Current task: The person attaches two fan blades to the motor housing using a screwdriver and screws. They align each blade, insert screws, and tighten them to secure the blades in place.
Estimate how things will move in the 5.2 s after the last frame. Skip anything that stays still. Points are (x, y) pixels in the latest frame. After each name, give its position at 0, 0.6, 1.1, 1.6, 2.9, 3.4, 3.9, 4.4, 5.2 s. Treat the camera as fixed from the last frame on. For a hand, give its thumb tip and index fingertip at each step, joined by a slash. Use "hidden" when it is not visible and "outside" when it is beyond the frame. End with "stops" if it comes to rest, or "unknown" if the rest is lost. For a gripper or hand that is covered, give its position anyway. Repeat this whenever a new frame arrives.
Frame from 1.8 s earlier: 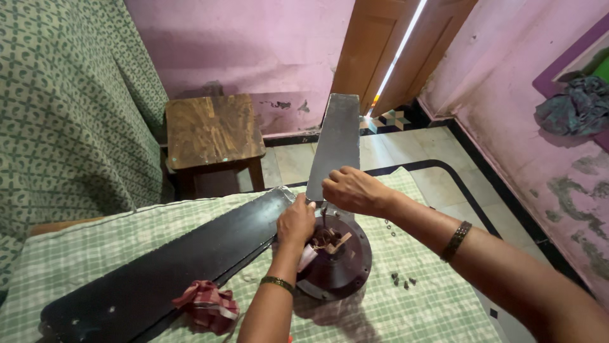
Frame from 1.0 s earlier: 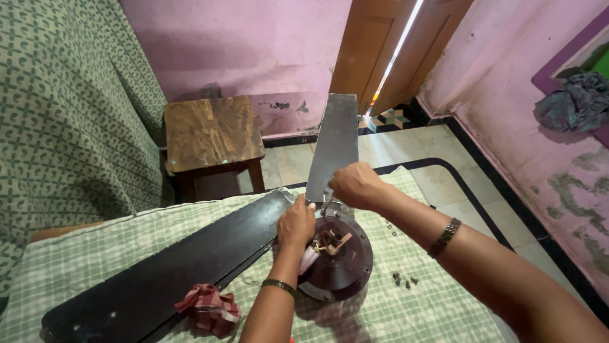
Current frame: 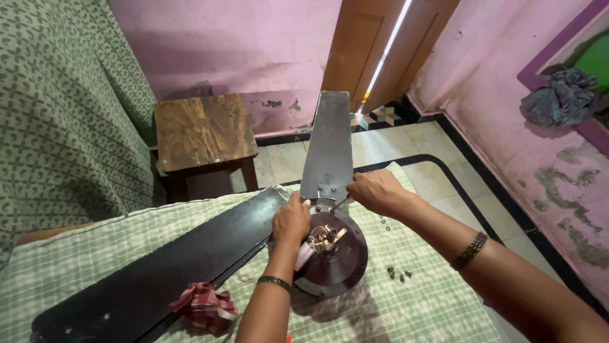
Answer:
black-handled screwdriver: (345, 198) (349, 200) (346, 198) (341, 203) (339, 206) (342, 195) (340, 199) (324, 205) (326, 201)
right hand: (352, 197)/(356, 193) (356, 200)/(360, 196) (354, 194)/(357, 193) (356, 197)/(363, 200) (353, 200)/(362, 201) (347, 195)/(349, 192) (346, 198)/(348, 196) (337, 194)/(342, 193) (343, 195)/(349, 196)

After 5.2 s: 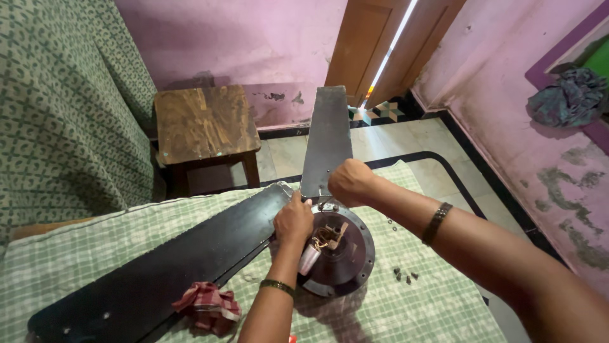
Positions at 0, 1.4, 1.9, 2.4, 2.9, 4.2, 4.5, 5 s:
black-handled screwdriver: (329, 198) (342, 207) (346, 205) (333, 196) (333, 196) (328, 205) (331, 200) (324, 208)
dark fan blade: (328, 140) (337, 143) stops
right hand: (346, 192)/(352, 193) (359, 199)/(366, 201) (354, 198)/(365, 197) (342, 189)/(342, 188) (340, 190)/(345, 190) (342, 195)/(347, 194) (338, 189)/(338, 187) (333, 200)/(342, 199)

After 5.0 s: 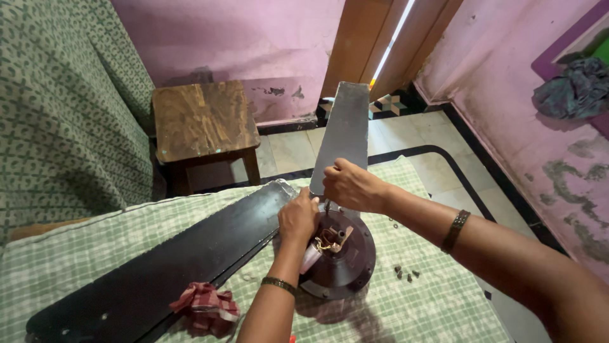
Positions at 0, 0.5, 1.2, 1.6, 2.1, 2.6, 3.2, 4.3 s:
black-handled screwdriver: (327, 204) (333, 197) (356, 200) (347, 203) (351, 202) (361, 202) (357, 196) (426, 250)
left hand: (317, 199)/(307, 192) (316, 198)/(306, 191) (316, 198)/(306, 192) (317, 199)/(308, 192) (317, 199)/(308, 192) (318, 199)/(305, 194) (342, 195)/(329, 177) (414, 258)/(411, 231)
right hand: (336, 195)/(346, 194) (336, 182)/(342, 185) (363, 199)/(368, 197) (361, 197)/(367, 198) (364, 195)/(367, 194) (364, 205)/(374, 204) (366, 206)/(369, 200) (429, 256)/(433, 250)

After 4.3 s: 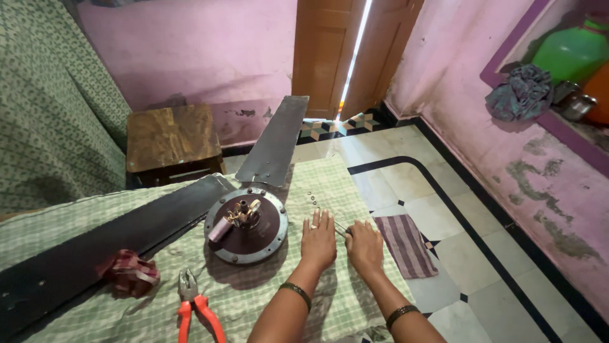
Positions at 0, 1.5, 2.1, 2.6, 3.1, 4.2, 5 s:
dark fan blade: (109, 238) (109, 238) (109, 238) (109, 238) (109, 238) (125, 231) (113, 231)
red checked rag: (129, 273) (129, 273) (129, 273) (129, 273) (127, 275) (143, 264) (143, 264)
left hand: (334, 238)/(330, 214) (292, 189)/(286, 166) (217, 185)/(206, 158) (129, 211)/(117, 189) (126, 250)/(127, 248) outside outside
right hand: (346, 236)/(350, 230) (308, 186)/(317, 165) (229, 180)/(236, 153) (139, 212)/(139, 183) (114, 226)/(116, 204) (14, 333)/outside outside

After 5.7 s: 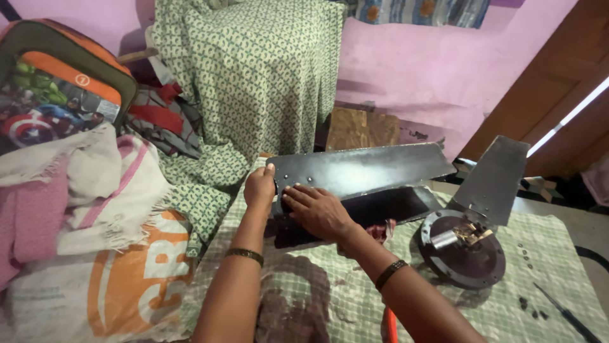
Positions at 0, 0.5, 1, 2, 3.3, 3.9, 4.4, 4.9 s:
round maroon fan motor housing: (462, 248) (462, 248) (462, 248) (462, 248) (463, 260) stops
dark fan blade: (495, 179) (495, 179) (495, 179) (495, 179) (507, 190) (476, 177) (437, 169) (409, 168)
dark fan blade: (360, 173) (422, 180) (481, 175) (583, 194) outside outside outside outside
left hand: (271, 166)/(272, 175) (322, 160)/(321, 174) (384, 170)/(383, 178) (471, 208)/(470, 219) (456, 223)/(450, 213) (450, 247)/(443, 231) (456, 261)/(441, 240) (460, 270)/(438, 246)
right hand: (292, 215)/(285, 195) (345, 218)/(339, 196) (420, 217)/(423, 196) (541, 234)/(545, 227) outside outside (601, 323)/outside (578, 306)/(586, 306)

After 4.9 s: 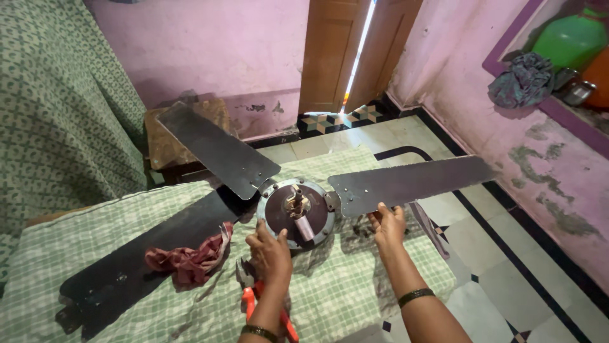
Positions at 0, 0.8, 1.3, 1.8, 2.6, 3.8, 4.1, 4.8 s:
dark fan blade: (218, 150) (209, 159) stops
dark fan blade: (409, 183) (396, 183) (394, 179) (391, 179) (383, 179) stops
left hand: (285, 231)/(259, 220) (281, 219)/(260, 210) (315, 170)/(312, 165) (327, 179)/(327, 170) (334, 183)/(331, 185) (333, 181)/(335, 179) (334, 184)/(335, 175) (338, 182)/(343, 181)

